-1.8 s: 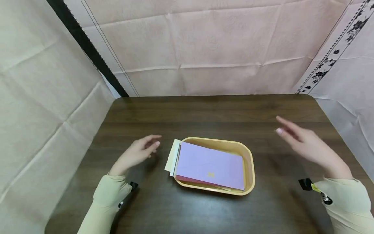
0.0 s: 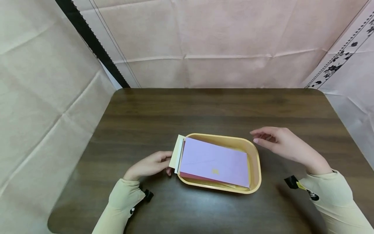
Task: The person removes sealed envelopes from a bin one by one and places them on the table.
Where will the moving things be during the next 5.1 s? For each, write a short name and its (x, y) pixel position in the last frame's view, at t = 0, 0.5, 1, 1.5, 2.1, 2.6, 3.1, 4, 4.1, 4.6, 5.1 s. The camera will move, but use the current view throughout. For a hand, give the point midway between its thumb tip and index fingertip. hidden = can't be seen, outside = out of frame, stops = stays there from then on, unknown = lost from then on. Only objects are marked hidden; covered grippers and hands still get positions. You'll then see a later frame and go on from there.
lavender envelope with gold butterfly seal: (215, 162) (215, 162) (214, 163) (214, 164) (213, 166) (212, 165) (205, 163) (202, 163) (202, 163) (195, 156) (176, 138)
right hand: (250, 139) (223, 145) (215, 152) (213, 154) (212, 156) (215, 154) (212, 151) (208, 151) (207, 150) (200, 141) (184, 125)

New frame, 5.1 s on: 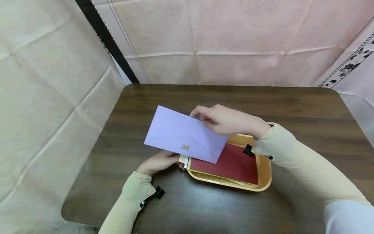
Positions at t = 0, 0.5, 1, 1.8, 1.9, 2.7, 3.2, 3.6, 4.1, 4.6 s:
lavender envelope with gold butterfly seal: (188, 134) (171, 118) (161, 109) (159, 107) (158, 108) (156, 118) (159, 123) (159, 124) (156, 125) (155, 125)
right hand: (196, 121) (181, 104) (171, 94) (164, 93) (162, 95) (158, 105) (160, 114) (161, 117) (159, 116) (158, 116)

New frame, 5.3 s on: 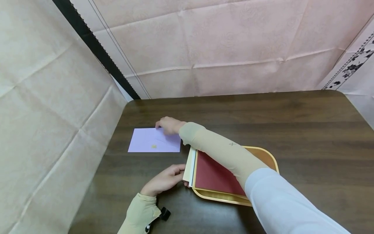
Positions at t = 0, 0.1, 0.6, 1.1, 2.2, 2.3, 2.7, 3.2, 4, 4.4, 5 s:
right hand: (159, 130) (159, 130) (159, 130) (159, 130) (224, 112) (230, 113) (237, 123) (236, 146) (236, 166) stops

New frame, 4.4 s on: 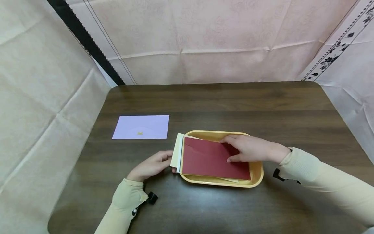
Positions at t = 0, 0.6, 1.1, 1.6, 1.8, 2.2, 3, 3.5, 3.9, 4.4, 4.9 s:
dark red envelope: (216, 159) (216, 161) (215, 162) (216, 161) (215, 161) (216, 161) (218, 162) (215, 164) (210, 163) stops
right hand: (223, 152) (222, 154) (222, 154) (226, 152) (227, 152) (229, 152) (236, 155) (233, 159) (230, 161) stops

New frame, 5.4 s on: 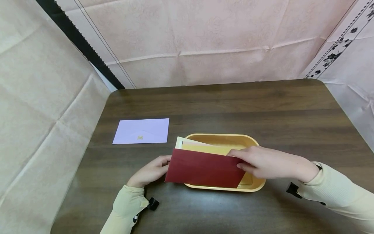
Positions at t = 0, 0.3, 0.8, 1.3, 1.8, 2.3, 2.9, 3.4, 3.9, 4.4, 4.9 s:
dark red envelope: (206, 168) (204, 168) (202, 165) (196, 156) (193, 139) (186, 111) (182, 97) (182, 90) (180, 96) (178, 100) (166, 98)
right hand: (232, 167) (233, 168) (231, 163) (227, 154) (224, 140) (217, 116) (207, 100) (203, 92) (197, 94) (192, 93) (180, 91)

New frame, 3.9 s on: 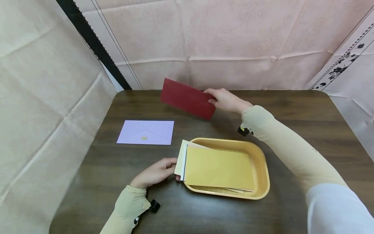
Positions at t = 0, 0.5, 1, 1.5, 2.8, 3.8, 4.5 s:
dark red envelope: (189, 99) (186, 103) (174, 100) (168, 100) (162, 105) stops
right hand: (205, 98) (199, 97) (187, 94) (180, 94) (176, 100) (177, 97) (185, 90)

